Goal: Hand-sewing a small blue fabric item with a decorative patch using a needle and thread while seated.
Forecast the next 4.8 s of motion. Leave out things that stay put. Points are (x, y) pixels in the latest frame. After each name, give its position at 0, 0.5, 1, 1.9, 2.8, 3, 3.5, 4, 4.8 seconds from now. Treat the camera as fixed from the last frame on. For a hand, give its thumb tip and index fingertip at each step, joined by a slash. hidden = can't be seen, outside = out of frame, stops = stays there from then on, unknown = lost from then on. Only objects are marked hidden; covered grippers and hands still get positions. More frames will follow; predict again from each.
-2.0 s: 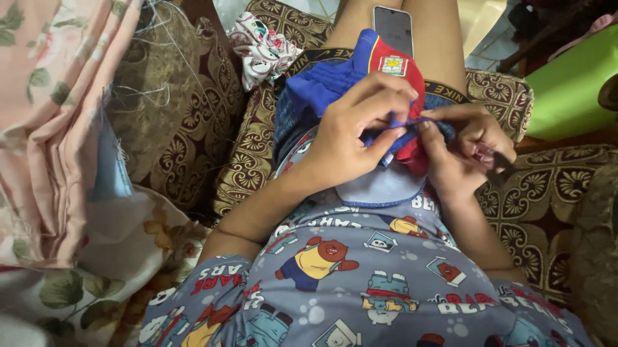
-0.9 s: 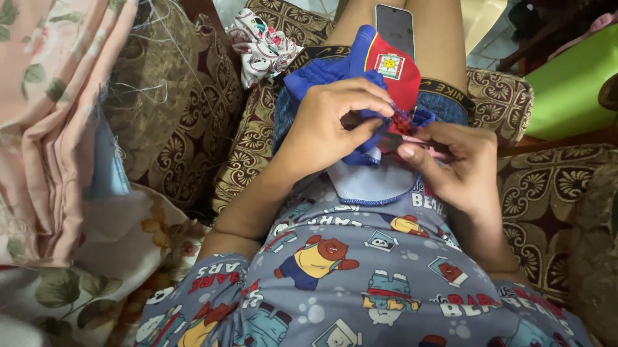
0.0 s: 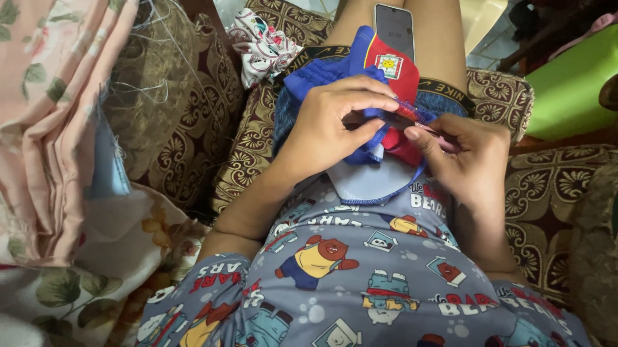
pink-handled thread snips: (417, 127) (418, 127) (413, 133) (417, 124) (427, 131) (461, 117) (422, 155) (468, 123) (491, 133)
left hand: (384, 118)/(398, 106) (381, 115)/(400, 102) (388, 119)/(402, 106) (386, 116)/(403, 101) (390, 121)/(406, 105) (394, 120)/(410, 107) (391, 122)/(415, 94) (405, 125)/(426, 99) (414, 125)/(422, 101)
right hand: (409, 129)/(424, 142) (408, 130)/(427, 144) (404, 134)/(420, 144) (408, 128)/(426, 140) (412, 124)/(434, 150) (459, 128)/(451, 136) (405, 118)/(425, 146) (414, 110)/(448, 138) (418, 102)/(459, 115)

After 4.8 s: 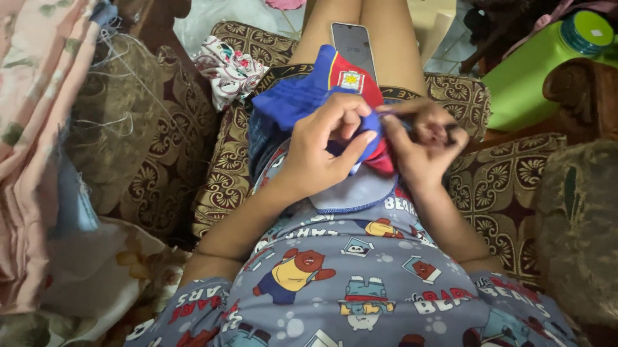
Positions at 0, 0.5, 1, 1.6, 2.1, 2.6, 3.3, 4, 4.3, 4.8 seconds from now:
blue and red fabric item with patch: (343, 118) (343, 113) (338, 113) (339, 114) (332, 111) (330, 111) (332, 111) (339, 115) (348, 111) (335, 112)
pink-handled thread snips: (446, 135) (431, 165) (388, 180) (462, 106) (383, 150) (393, 127) (398, 125) (396, 135) (417, 126) (422, 143)
left hand: (372, 134)/(374, 113) (373, 127)/(370, 110) (365, 131)/(358, 141) (364, 131)/(359, 134) (357, 117)/(351, 124) (354, 115)/(351, 125) (360, 119)/(352, 127) (370, 133)/(372, 132) (373, 123)/(367, 122) (354, 114)/(351, 111)
right hand: (378, 112)/(416, 121) (375, 132)/(416, 163) (368, 127)/(393, 168) (391, 115)/(437, 131) (388, 148)/(390, 153) (381, 136)/(396, 126) (384, 118)/(396, 130) (383, 115)/(381, 122) (382, 114)/(384, 119) (454, 132)/(425, 154)

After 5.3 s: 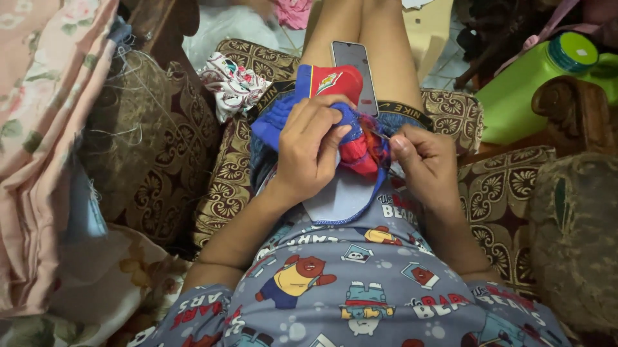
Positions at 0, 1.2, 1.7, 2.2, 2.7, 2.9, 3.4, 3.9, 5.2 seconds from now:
pink-handled thread snips: (391, 141) (401, 145) (378, 157) (401, 134) (374, 143) (360, 147) (398, 138) (377, 147) (403, 149)
left hand: (347, 123)/(342, 126) (368, 139)/(365, 134) (369, 150)/(366, 142) (375, 137)/(367, 135) (361, 130)/(357, 145) (362, 132)/(361, 140) (366, 133)/(361, 142) (341, 122)/(342, 127) (355, 136)/(350, 134)
right hand: (394, 135)/(390, 161) (374, 146)/(391, 126) (381, 136)/(378, 133) (376, 121)/(374, 122) (370, 134)/(367, 123) (368, 135)/(362, 125) (380, 122)/(373, 120) (380, 153)/(377, 160) (399, 151)/(385, 156)

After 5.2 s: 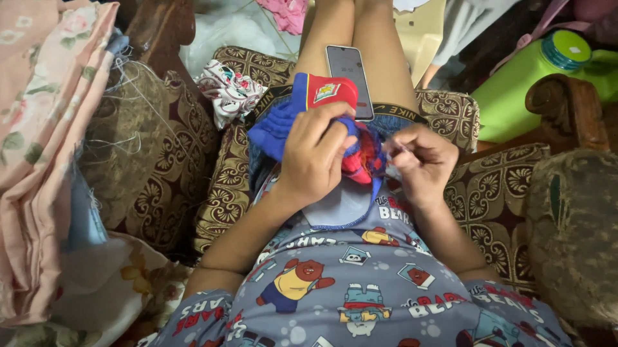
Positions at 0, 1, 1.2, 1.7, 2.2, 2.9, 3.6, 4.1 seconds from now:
pink-handled thread snips: (400, 149) (393, 133) (388, 144) (364, 150) (382, 140) (387, 150) (382, 143) (383, 141)
left hand: (351, 138)/(347, 136) (368, 141)/(354, 145) (364, 134)/(345, 147) (367, 143)/(348, 148) (364, 140)/(360, 147) (351, 126)/(346, 129) (352, 133)/(345, 129) (355, 135)/(350, 130)
right hand: (395, 151)/(382, 157) (376, 128)/(363, 126) (378, 131)/(364, 129) (371, 144)/(361, 127) (375, 138)/(364, 136) (393, 153)/(391, 168) (383, 139)/(385, 162) (379, 137)/(386, 156)

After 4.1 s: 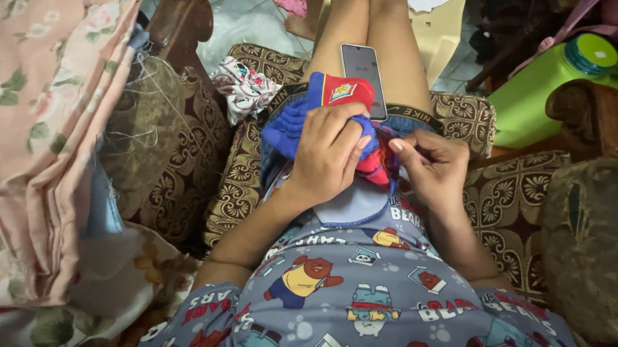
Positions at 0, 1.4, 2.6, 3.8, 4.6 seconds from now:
pink-handled thread snips: (396, 144) (408, 148) (394, 132) (395, 167) (389, 151)
left hand: (369, 137)/(363, 132) (381, 144)/(374, 142) (360, 127)/(355, 124) (388, 161)/(362, 148) (378, 139)/(372, 138)
right hand: (392, 140)/(399, 159) (394, 135)/(389, 130) (394, 130)/(390, 151) (380, 147)/(384, 136) (386, 139)/(383, 134)

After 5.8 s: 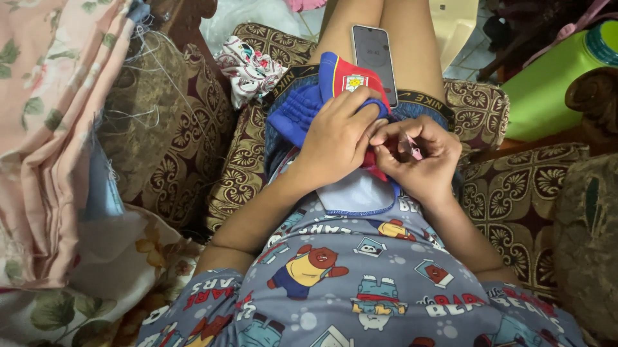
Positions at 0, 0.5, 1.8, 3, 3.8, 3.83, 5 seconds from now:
left hand: (376, 123)/(372, 124) (376, 123)/(372, 123) (382, 113)/(372, 116) stops
right hand: (367, 140)/(397, 150) (371, 141)/(396, 148) (373, 135)/(401, 147) (357, 149)/(395, 148) stops

